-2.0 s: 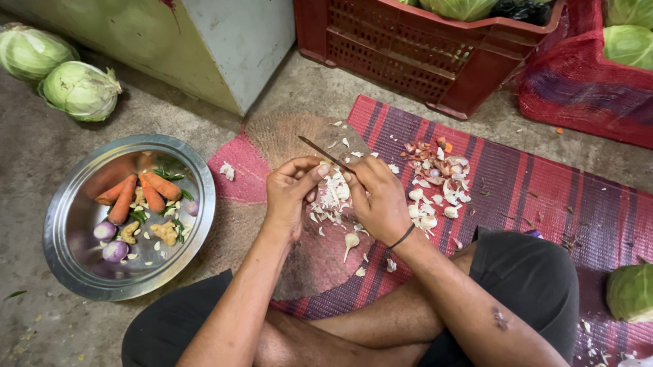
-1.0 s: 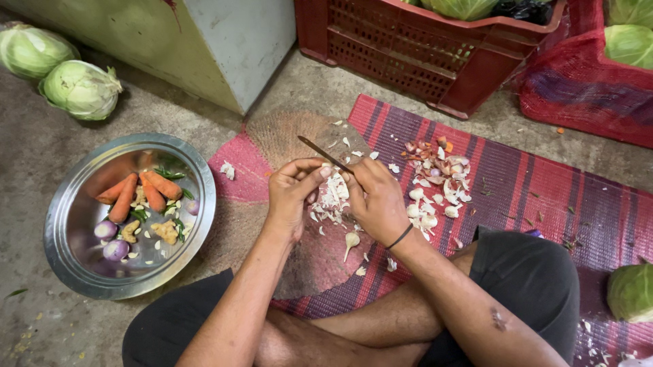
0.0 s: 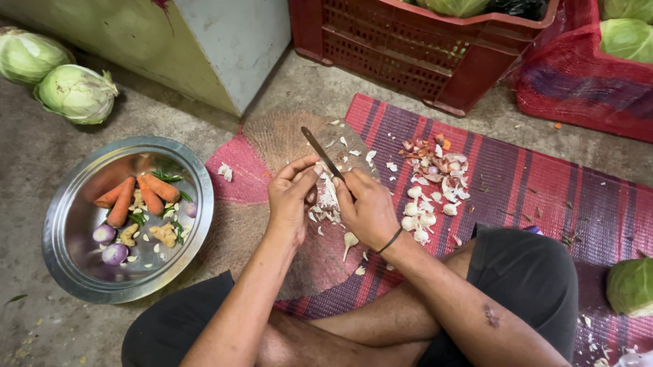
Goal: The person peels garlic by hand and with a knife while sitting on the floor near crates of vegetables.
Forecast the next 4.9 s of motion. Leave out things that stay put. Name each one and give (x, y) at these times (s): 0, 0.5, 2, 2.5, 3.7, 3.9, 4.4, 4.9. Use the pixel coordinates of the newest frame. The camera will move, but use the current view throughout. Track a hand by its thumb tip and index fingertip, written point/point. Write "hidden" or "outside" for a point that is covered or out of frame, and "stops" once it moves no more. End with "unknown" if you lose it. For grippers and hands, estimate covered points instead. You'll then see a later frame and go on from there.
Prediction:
kitchen knife: (329, 163) (327, 163) (325, 168) (326, 167) (326, 169) (326, 173) (340, 164) (356, 160)
garlic clove: (319, 167) (322, 168) (321, 170) (319, 171) (319, 173) (321, 176) (320, 181) (212, 150)
left hand: (317, 171)/(316, 161) (321, 171)/(317, 160) (318, 172)/(317, 164) (317, 173)/(318, 163) (310, 179)/(318, 167) (317, 178)/(327, 170) (317, 182)/(317, 176) (215, 150)/(221, 152)
right hand: (337, 183)/(343, 188) (338, 182)/(345, 187) (336, 187)/(343, 194) (336, 188)/(343, 191) (337, 189)/(344, 193) (336, 192)/(342, 194) (345, 180)/(351, 187) (357, 173)/(361, 180)

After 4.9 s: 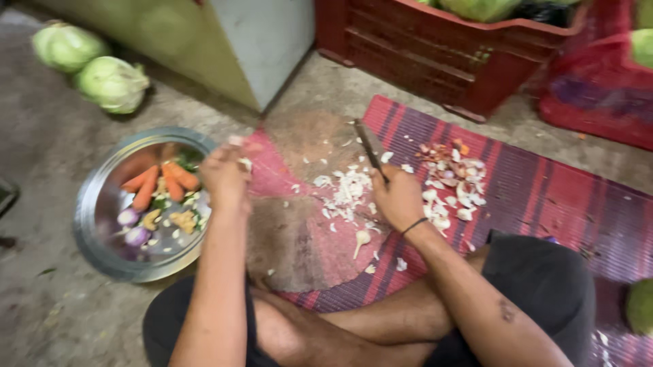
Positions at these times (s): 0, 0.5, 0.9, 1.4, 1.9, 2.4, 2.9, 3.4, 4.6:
kitchen knife: (373, 159) (354, 162) (353, 163) (347, 168) (361, 156) (359, 159) (353, 162) (352, 163) (345, 162)
garlic clove: hidden hidden (321, 183) (332, 184) (347, 169) (353, 172) (355, 174) (355, 174) (338, 162)
left hand: (238, 142)/(244, 144) (288, 159)/(301, 159) (297, 157)/(321, 160) (318, 162)/(336, 163) (340, 171)/(347, 162) (346, 175)/(353, 167) (348, 177)/(354, 170) (348, 175)/(354, 171) (338, 168)/(336, 158)
right hand: (374, 171)/(377, 179) (356, 179)/(358, 189) (340, 190)/(346, 181) (343, 191)/(343, 184) (362, 166)/(354, 179) (358, 173)/(358, 189) (361, 171)/(367, 200) (361, 172)/(369, 200) (358, 178)/(360, 175)

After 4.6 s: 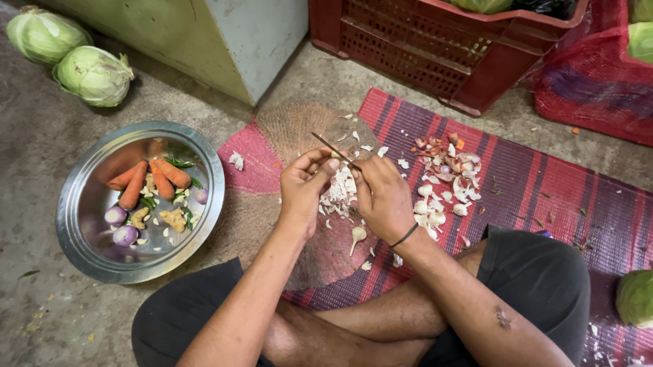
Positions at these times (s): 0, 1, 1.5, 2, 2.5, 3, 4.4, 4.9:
kitchen knife: (342, 156) (344, 160) (339, 159) (364, 152) (371, 147) (372, 149) (366, 154) (366, 154)
garlic clove: (335, 156) (336, 158) (337, 162) (341, 161) (349, 169) stops
left hand: (335, 163)/(333, 152) (333, 163)/(333, 152) (334, 167)/(334, 154) (337, 165)/(337, 153) (345, 173)/(347, 161) (348, 171)/(347, 160) (350, 178)/(349, 168) (349, 179)/(345, 168)

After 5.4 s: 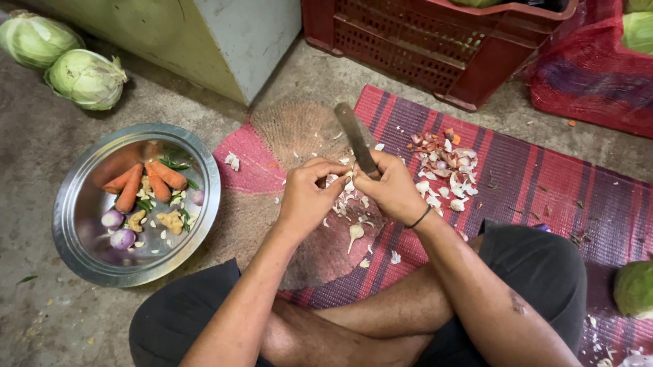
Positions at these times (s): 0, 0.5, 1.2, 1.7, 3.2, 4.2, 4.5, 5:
kitchen knife: (360, 150) (366, 144) (387, 135) (386, 137) (350, 150) (352, 154) (344, 155) (355, 144)
garlic clove: (349, 173) (340, 162) (330, 160) (206, 171) hidden hidden hidden hidden
garlic clove: hidden hidden hidden hidden (338, 163) (346, 169) (345, 168) (323, 155)
left hand: (344, 179)/(347, 167) (339, 168)/(343, 156) (324, 160)/(333, 149) (175, 157)/(190, 155) (331, 165)/(335, 158) (336, 171)/(344, 166) (338, 171)/(345, 166) (321, 160)/(325, 149)
right hand: (353, 177)/(357, 177) (359, 168)/(357, 169) (370, 153)/(369, 154) (369, 153)/(366, 159) (347, 165)/(349, 180) (355, 163)/(365, 193) (353, 161)/(362, 192) (358, 159)/(361, 187)

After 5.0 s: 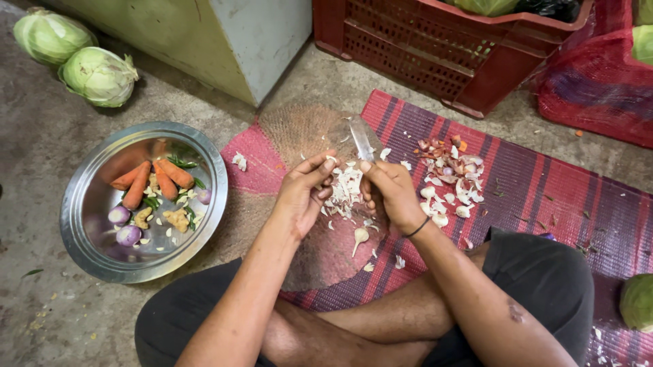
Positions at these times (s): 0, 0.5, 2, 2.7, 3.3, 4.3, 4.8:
kitchen knife: (364, 149) (356, 152) (374, 142) (341, 159) (347, 158) (349, 160) (371, 150)
garlic clove: (332, 159) (336, 159) (353, 169) (341, 164) (340, 163) (341, 165) (351, 169)
left hand: (329, 164)/(334, 153) (333, 162)/(337, 152) (350, 175)/(352, 162) (339, 167)/(341, 158) (337, 168)/(338, 159) (340, 170)/(344, 159) (346, 176)/(347, 164)
right hand: (367, 164)/(368, 192) (355, 170)/(357, 185) (377, 153)/(378, 183) (362, 178)/(356, 167) (361, 175)/(360, 172) (353, 178)/(346, 185) (358, 175)/(356, 171)

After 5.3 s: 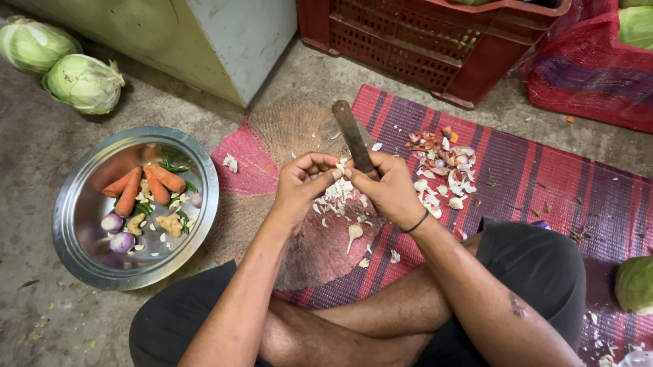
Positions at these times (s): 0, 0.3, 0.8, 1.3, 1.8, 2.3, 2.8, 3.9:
right hand: (348, 174)/(346, 171) (349, 175)/(353, 178) (348, 173)/(346, 170) (347, 173)/(351, 172) (349, 174)/(358, 178) (350, 175)/(357, 173) (354, 169)/(352, 157) (350, 178)/(354, 173)

